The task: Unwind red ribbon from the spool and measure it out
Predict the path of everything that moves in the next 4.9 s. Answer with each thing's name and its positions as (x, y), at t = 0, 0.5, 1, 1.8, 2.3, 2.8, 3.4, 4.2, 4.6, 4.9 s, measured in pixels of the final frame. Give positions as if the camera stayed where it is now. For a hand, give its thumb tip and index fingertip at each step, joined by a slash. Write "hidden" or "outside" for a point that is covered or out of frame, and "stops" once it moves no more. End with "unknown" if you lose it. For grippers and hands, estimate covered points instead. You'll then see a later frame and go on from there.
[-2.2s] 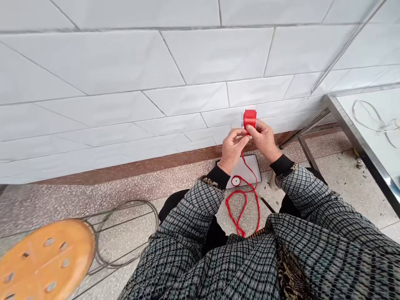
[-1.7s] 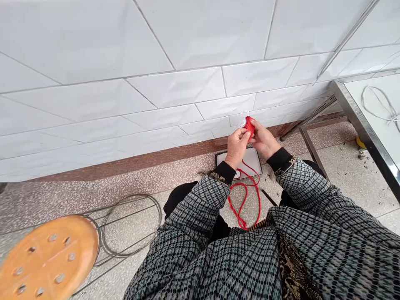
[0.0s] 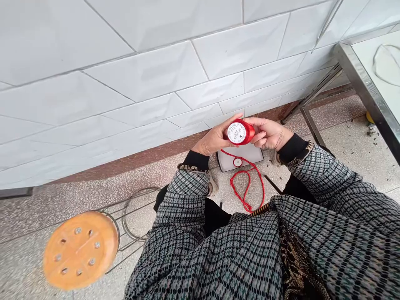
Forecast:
spool of red ribbon: (240, 133) (236, 122) (251, 111) (247, 111) (249, 111) (249, 116) (243, 127) (253, 112) stops
left hand: (243, 148)/(243, 120) (244, 132)/(238, 124) (244, 127)/(243, 131) (248, 124)/(247, 125) (249, 124)/(246, 127) (249, 129)/(248, 132) (247, 141)/(241, 114) (249, 129)/(247, 132) (244, 128)/(241, 126) (248, 130)/(247, 130)
right hand: (238, 120)/(244, 126) (235, 112)/(245, 122) (246, 102)/(253, 112) (241, 107)/(246, 114) (242, 105)/(248, 113) (249, 107)/(253, 112) (242, 118)/(247, 121) (248, 101)/(255, 111) (249, 107)/(253, 113) (249, 107)/(255, 113)

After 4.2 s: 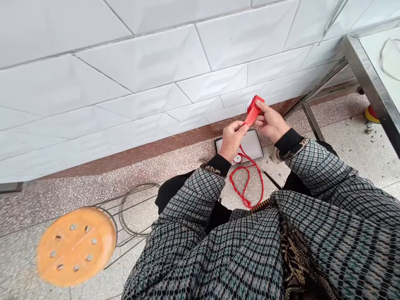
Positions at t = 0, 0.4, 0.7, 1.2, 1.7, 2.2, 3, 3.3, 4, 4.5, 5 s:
spool of red ribbon: (255, 107) (253, 109) (253, 110) (251, 112) (248, 114) (251, 112) (244, 127) (241, 123) (251, 113) (244, 127) (243, 121)
left hand: (250, 124)/(248, 128) (246, 123)/(242, 122) (250, 125)/(249, 126) (248, 130)/(247, 128) (239, 126)/(237, 131) (248, 130)/(246, 132) (244, 142)/(241, 112) (248, 136)/(239, 111) (252, 128)/(249, 132) (249, 143)/(243, 112) (250, 134)/(242, 113)
right hand: (250, 95)/(257, 106) (251, 102)/(255, 108) (251, 102)/(256, 108) (249, 105)/(255, 111) (246, 111)/(251, 114) (252, 105)/(257, 109) (244, 118)/(249, 120) (241, 115)/(247, 122) (253, 107)/(257, 110) (246, 120)/(249, 120) (239, 117)/(247, 127)

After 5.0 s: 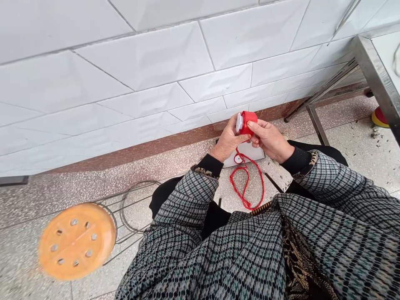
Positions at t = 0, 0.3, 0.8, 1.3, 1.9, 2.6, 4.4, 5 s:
spool of red ribbon: (246, 122) (257, 113) (255, 114) (251, 117) (247, 128) (247, 119) (277, 79) (252, 99)
left hand: (253, 135)/(245, 114) (254, 131)/(249, 128) (255, 136)/(254, 138) (249, 132)/(248, 138) (247, 142)/(248, 115) (251, 132)/(243, 115) (229, 112)/(228, 94) (251, 112)/(248, 113)
right hand: (242, 119)/(250, 128) (253, 105)/(261, 115) (253, 105)/(260, 112) (253, 107)/(257, 111) (247, 121)/(252, 122) (246, 112)/(253, 120) (273, 69)/(274, 80) (248, 99)/(251, 103)

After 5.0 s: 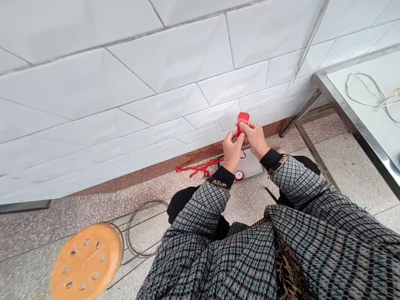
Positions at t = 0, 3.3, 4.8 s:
spool of red ribbon: (242, 122) (273, 102) (242, 127)
right hand: (239, 123)/(241, 126) (270, 95)/(272, 104) (239, 119)/(246, 127)

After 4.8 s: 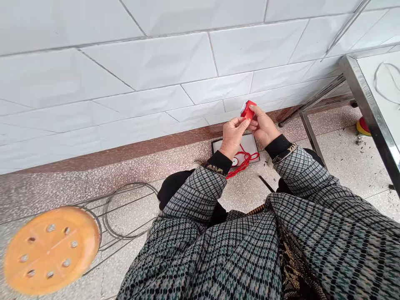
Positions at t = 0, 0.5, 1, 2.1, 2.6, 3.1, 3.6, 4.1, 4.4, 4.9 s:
spool of red ribbon: (248, 110) (250, 113) (250, 118) (252, 119) (250, 128) (243, 121) (257, 113) (254, 112) (255, 113) (259, 114)
left hand: (250, 118)/(248, 123) (249, 124)/(250, 131) (247, 129)/(241, 118) (243, 132)/(239, 134) (247, 143)/(248, 117) (248, 136)/(240, 108) (250, 126)/(250, 126) (251, 126)/(249, 126) (254, 127)/(254, 127) (254, 136)/(254, 138)
right hand: (246, 101)/(252, 111) (250, 102)/(256, 110) (251, 109)/(256, 114) (258, 112)/(259, 114) (252, 120)/(254, 124) (249, 117)/(247, 124) (254, 105)/(262, 119) (248, 109)/(255, 119) (250, 106)/(259, 117) (257, 103)/(264, 111)

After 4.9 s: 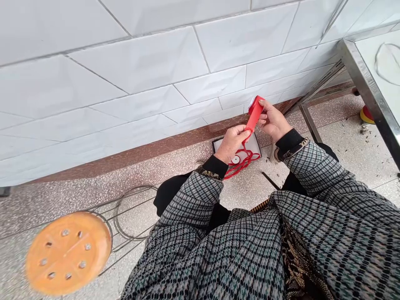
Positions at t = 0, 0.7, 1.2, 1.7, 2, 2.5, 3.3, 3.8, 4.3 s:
spool of red ribbon: (256, 108) (243, 136) (238, 126) (250, 114) (250, 115) (243, 130) (239, 127) (248, 117) (243, 125)
left hand: (253, 131)/(253, 134) (240, 144)/(241, 117) (245, 140)/(236, 115) (248, 134)/(245, 137) (248, 133)/(244, 136) (241, 143)/(242, 118) (240, 141)/(236, 119) (241, 135)/(240, 137) (240, 136)/(237, 114)
right hand: (254, 98)/(262, 105) (245, 128)/(246, 128) (240, 121)/(245, 128) (253, 105)/(254, 107) (254, 107)/(254, 108) (245, 122)/(246, 123) (243, 115)/(242, 121) (251, 109)/(251, 111) (245, 116)/(246, 118)

